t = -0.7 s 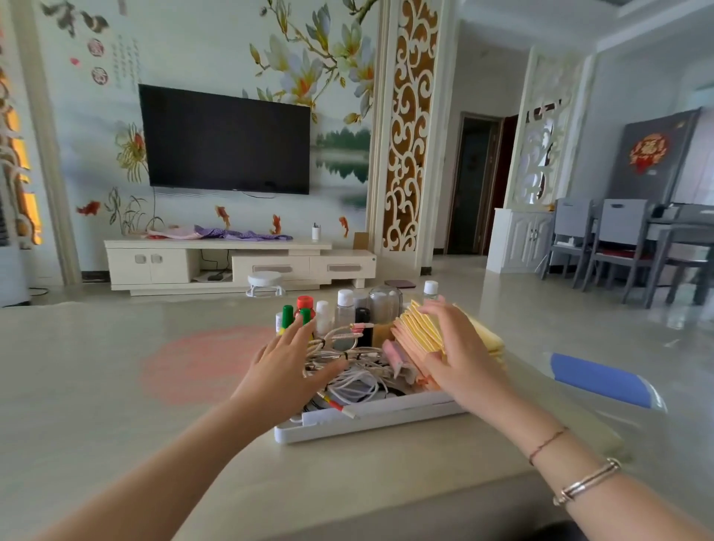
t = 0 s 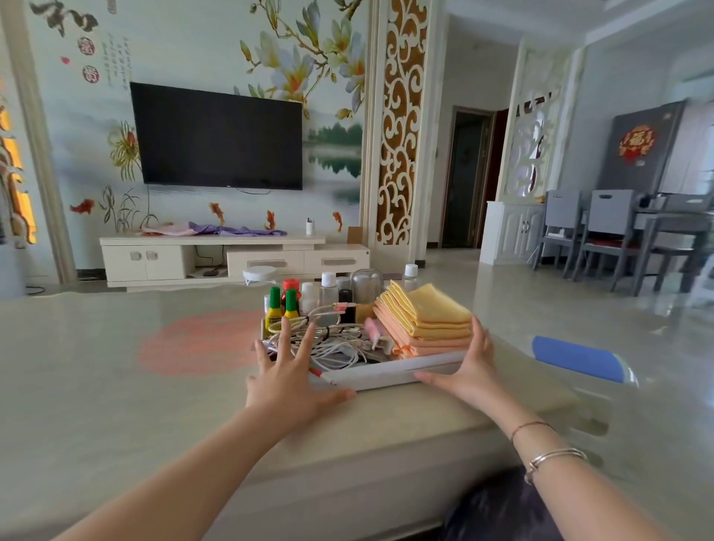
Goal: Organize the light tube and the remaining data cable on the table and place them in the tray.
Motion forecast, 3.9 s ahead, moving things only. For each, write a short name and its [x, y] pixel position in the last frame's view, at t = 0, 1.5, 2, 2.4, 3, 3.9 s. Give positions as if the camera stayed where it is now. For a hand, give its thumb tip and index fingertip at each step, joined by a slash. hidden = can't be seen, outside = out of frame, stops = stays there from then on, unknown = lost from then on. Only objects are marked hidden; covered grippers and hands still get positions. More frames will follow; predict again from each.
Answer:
white tray filled with cables, bottles and folded cloths: [368, 345] [372, 319] [376, 302] [377, 293] stops
left hand: [356, 392]/[314, 318] [358, 346]/[334, 295] [367, 324]/[343, 282] [370, 313]/[346, 276] [370, 309]/[347, 274] [368, 305]/[345, 273]
right hand: [412, 378]/[474, 310] [406, 336]/[458, 301] [407, 313]/[442, 293] [406, 302]/[432, 284] stops

